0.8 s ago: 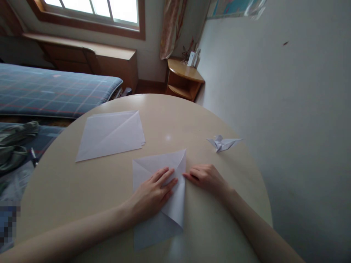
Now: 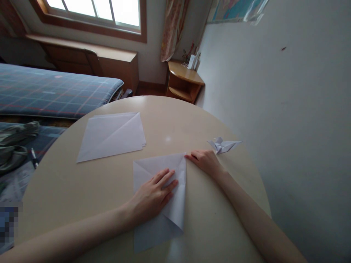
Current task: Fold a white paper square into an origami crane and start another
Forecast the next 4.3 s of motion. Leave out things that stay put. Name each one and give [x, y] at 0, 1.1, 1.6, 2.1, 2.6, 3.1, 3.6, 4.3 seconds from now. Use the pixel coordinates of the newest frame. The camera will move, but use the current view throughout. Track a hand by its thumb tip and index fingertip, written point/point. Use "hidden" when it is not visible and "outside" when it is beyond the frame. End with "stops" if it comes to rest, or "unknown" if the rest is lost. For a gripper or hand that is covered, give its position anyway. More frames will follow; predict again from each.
right hand: [186, 155]/[192, 160] [184, 178]/[194, 184] [186, 179]/[194, 186] [186, 168]/[194, 176] [186, 157]/[192, 164] [186, 156]/[191, 164] [185, 177]/[196, 185] [185, 176]/[195, 184]

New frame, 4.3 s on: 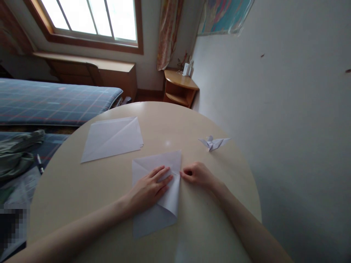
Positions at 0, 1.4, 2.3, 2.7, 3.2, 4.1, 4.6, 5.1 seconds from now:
creased white paper square: [157, 188] [162, 175] [170, 168] [165, 171] [169, 170] [167, 163] [168, 166] [168, 167]
left hand: [167, 187]/[174, 178] [166, 193]/[171, 193] [153, 184]/[155, 186] [136, 165]/[144, 166] [162, 205]/[161, 186] [152, 193]/[157, 189] [155, 196]/[166, 181] [160, 205]/[169, 183]
right hand: [181, 172]/[190, 180] [179, 182]/[174, 165] [187, 180]/[181, 168] [186, 208]/[170, 180] [178, 204]/[170, 179] [183, 166]/[183, 169] [182, 166]/[183, 160] [180, 175]/[173, 169]

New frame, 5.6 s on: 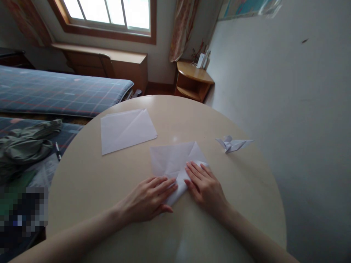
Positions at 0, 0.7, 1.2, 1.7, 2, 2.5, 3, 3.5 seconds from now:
creased white paper square: [177, 167] [176, 167] [182, 163] [183, 162] [184, 161] [187, 163] stops
left hand: [174, 213]/[178, 187] [167, 188]/[173, 175] [162, 181]/[171, 176] [169, 198]/[170, 180] [162, 188]/[172, 181] [159, 191]/[172, 182] [159, 189]/[171, 182] [161, 193]/[172, 182]
right hand: [188, 180]/[182, 168] [188, 176]/[181, 168] [188, 185]/[176, 178] [189, 191]/[177, 184] [190, 189]/[178, 183] [191, 190]/[179, 183] [190, 188]/[178, 180] [190, 190]/[178, 183]

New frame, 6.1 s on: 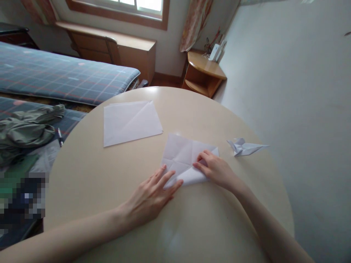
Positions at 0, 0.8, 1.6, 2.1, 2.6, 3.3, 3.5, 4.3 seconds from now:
left hand: [170, 193]/[181, 182] [169, 193]/[178, 181] [169, 193]/[177, 180] [163, 194]/[169, 181] [167, 206]/[175, 193] [166, 215]/[174, 193] [167, 213]/[172, 193] [165, 211]/[164, 192]
right hand: [196, 163]/[198, 164] [195, 161]/[197, 162] [195, 189]/[182, 180] [189, 192]/[178, 182] stops

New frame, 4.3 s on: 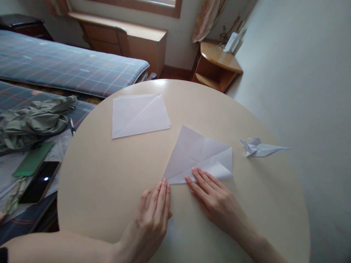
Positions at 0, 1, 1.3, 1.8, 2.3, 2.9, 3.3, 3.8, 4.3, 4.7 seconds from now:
left hand: [170, 206]/[170, 188] [175, 197]/[183, 185] [179, 197]/[186, 180] [182, 197]/[189, 180] [181, 196]/[191, 184] [180, 195]/[189, 188] [177, 195]/[191, 184] [178, 197]/[185, 184] [163, 196]/[165, 179] [157, 198]/[160, 180]
right hand: [197, 190]/[187, 178] [198, 190]/[189, 176] [202, 186]/[191, 173] [207, 178]/[194, 169] [208, 176]/[196, 170] [209, 177]/[195, 172] [206, 184]/[190, 175] [198, 190]/[189, 174] stops

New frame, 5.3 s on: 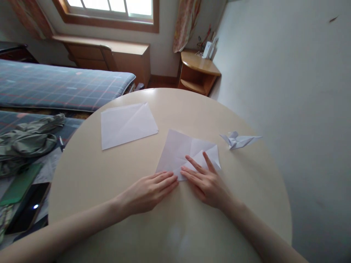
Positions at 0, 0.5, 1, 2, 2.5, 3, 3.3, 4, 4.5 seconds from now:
creased white paper square: [186, 156] [178, 157] [173, 159] [173, 160] [173, 160] [172, 159] [172, 160] [172, 161] [174, 165]
left hand: [167, 192]/[176, 186] [179, 199]/[181, 184] [179, 184]/[185, 171] [177, 183]/[184, 162] [173, 172]/[183, 162] [173, 172]/[184, 163] [174, 171]/[184, 163] [173, 179]/[181, 180] [163, 223]/[179, 191]
right hand: [191, 180]/[179, 174] [190, 182]/[197, 192] [187, 179]/[193, 189] [189, 176]/[199, 187] [180, 186]/[189, 197] [172, 202]/[181, 214] [168, 206]/[180, 218] [208, 169]/[208, 151] [203, 182]/[188, 168]

